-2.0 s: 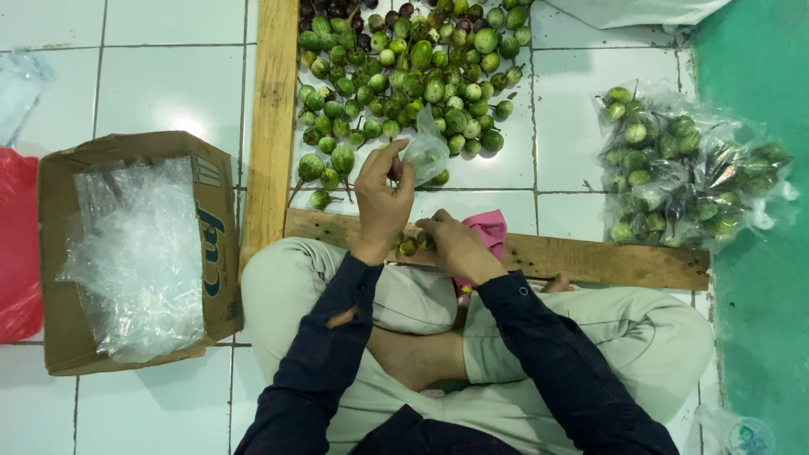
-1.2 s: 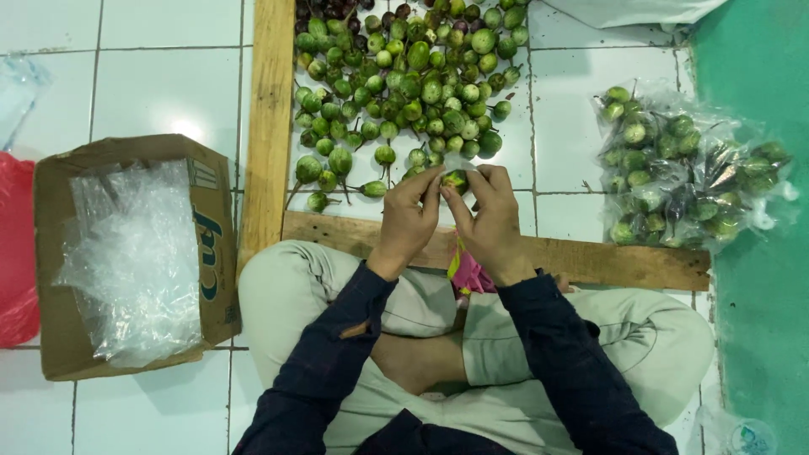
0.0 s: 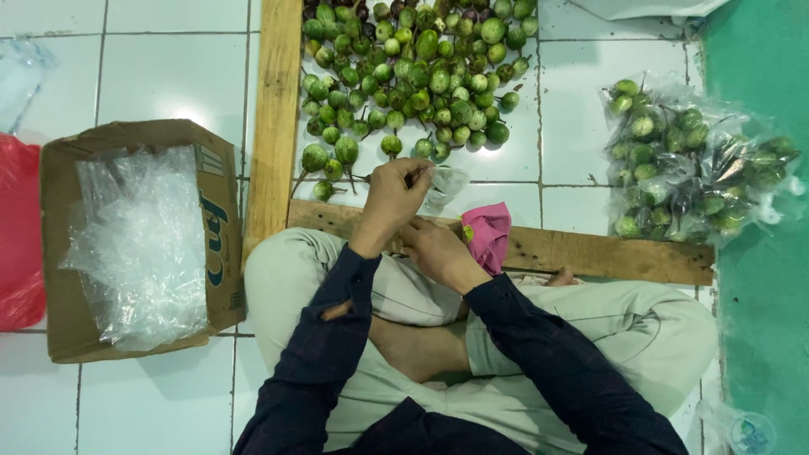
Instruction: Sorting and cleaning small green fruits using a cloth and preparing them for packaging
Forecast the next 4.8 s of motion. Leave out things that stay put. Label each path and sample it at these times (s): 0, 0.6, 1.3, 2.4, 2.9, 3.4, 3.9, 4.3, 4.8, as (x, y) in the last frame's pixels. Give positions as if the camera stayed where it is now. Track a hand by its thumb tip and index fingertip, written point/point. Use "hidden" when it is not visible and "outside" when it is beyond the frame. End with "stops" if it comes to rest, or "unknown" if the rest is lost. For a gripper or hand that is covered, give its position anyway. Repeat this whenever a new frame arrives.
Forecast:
small clear plastic bag: (442, 187) (444, 188) (442, 193) (446, 194) (450, 199) (447, 196) (450, 203) (447, 201) (457, 200)
left hand: (427, 173)/(431, 168) (429, 173)/(432, 168) (442, 179)/(446, 173) (451, 201)/(447, 178) (438, 205)/(444, 196) (427, 187)/(424, 189) (432, 188)/(432, 199) (424, 187)/(422, 198) (474, 212)/(474, 188)
right hand: (404, 250)/(401, 238) (402, 257)/(390, 221) (443, 190)/(449, 179) (456, 185)/(454, 181) (462, 192)/(462, 184) (469, 189)/(461, 175) (467, 192)/(456, 178) (475, 193)/(464, 177) (471, 190)/(456, 175)

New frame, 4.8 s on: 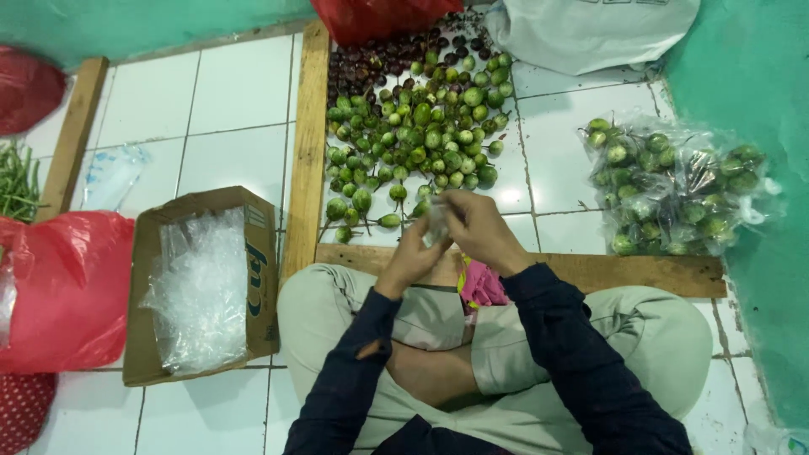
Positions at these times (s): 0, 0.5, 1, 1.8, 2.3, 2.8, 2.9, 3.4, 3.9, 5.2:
small clear plastic bag: (437, 225) (434, 262) (448, 252) (482, 275) (508, 202) (590, 175) (600, 165) (679, 168) (686, 169) (662, 170)
pink and yellow cloth: (482, 284) (482, 284) (482, 284) (482, 284) (482, 284) (482, 284) (482, 284) (482, 284) (482, 284) (470, 258)
left hand: (454, 235)/(454, 216) (440, 241)/(450, 245) (439, 259)/(440, 255) (463, 263)/(459, 271) (509, 194)/(514, 184) (603, 188)/(592, 160) (611, 179)/(593, 149) (664, 165)/(684, 145) (653, 171)/(677, 140) (437, 253)/(437, 243)
right hand: (444, 214)/(432, 205) (450, 241)/(429, 205) (455, 226)/(460, 224) (475, 255)/(467, 246) (500, 222)/(502, 195) (610, 162)/(605, 157) (637, 160)/(636, 154) (685, 178)/(695, 179) (696, 171)/(719, 171) (460, 268)/(474, 248)

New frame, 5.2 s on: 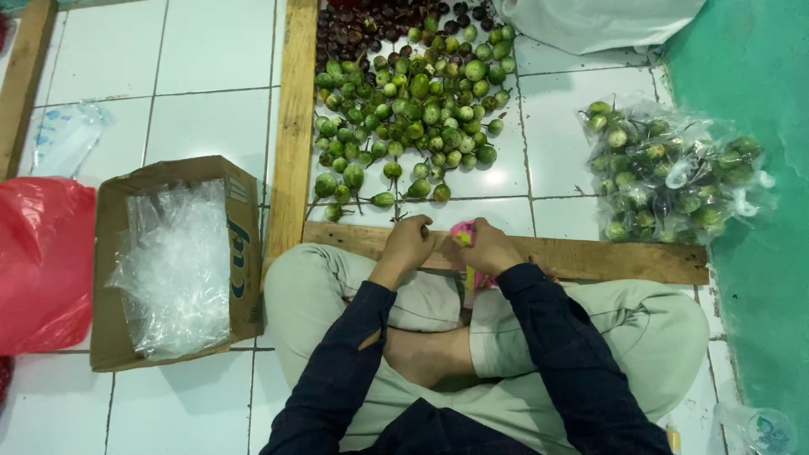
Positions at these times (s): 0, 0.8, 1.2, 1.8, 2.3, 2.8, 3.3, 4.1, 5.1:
pink and yellow cloth: (465, 243) (478, 202) (471, 171) (478, 197) (497, 196) (472, 187) (483, 186) (486, 188) (466, 176)
small green fruit with stem: (441, 192) (443, 195) (450, 197) (462, 200) (473, 204) (456, 194) (462, 194) (459, 192) hidden
left hand: (433, 237)/(432, 225) (451, 192)/(436, 186) (459, 184)/(454, 167) (469, 215)/(467, 186) (476, 211)/(474, 184) (462, 206)/(458, 180) (457, 201)/(464, 184) (458, 198)/(465, 181) (458, 205)/(457, 180)
right hand: (457, 253)/(471, 233) (482, 196)/(485, 177) (471, 182)/(472, 155) (477, 188)/(471, 183) (512, 170)/(497, 171) (465, 185)/(470, 175) (482, 168)/(482, 169) (493, 168)/(491, 166) (462, 183)/(471, 168)

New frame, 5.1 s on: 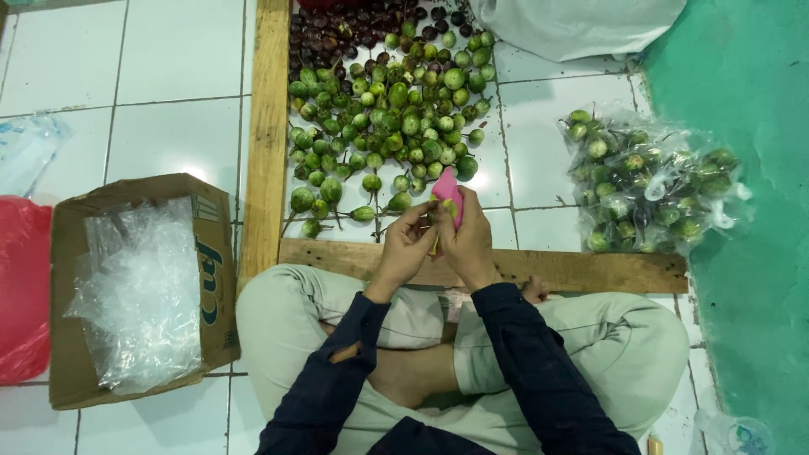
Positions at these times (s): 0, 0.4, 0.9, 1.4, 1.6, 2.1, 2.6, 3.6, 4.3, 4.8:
pink and yellow cloth: (446, 197) (451, 203) (468, 200) (469, 205) (446, 213) (488, 187) (440, 210) (451, 211) stops
small green fruit with stem: hidden hidden (443, 221) (447, 228) (434, 230) (435, 211) (435, 209) (434, 204) (434, 204) hidden
left hand: (439, 226)/(437, 200) (437, 221)/(434, 194) (447, 225)/(446, 197) (440, 217)/(451, 224) (430, 218)/(440, 233) (422, 205)/(435, 207) (429, 215)/(435, 208) (428, 211)/(433, 192) (425, 213)/(430, 195) (443, 231)/(437, 202)
right hand: (442, 206)/(451, 189) (459, 190)/(453, 184) (478, 183)/(469, 182) (474, 195)/(467, 199) (434, 206)/(438, 192) (495, 180)/(491, 178) (442, 212)/(440, 207) (444, 204)/(446, 198) (447, 197)/(442, 192) (434, 216)/(446, 209)

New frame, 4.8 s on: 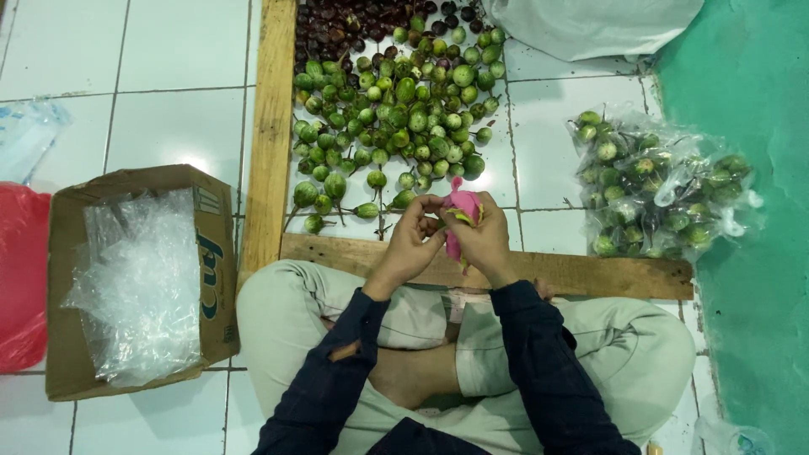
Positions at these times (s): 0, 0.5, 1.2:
pink and yellow cloth: (460, 216) (452, 211) (496, 210)
right hand: (440, 216)/(452, 208) (437, 222)/(446, 213) (501, 193)/(499, 198)

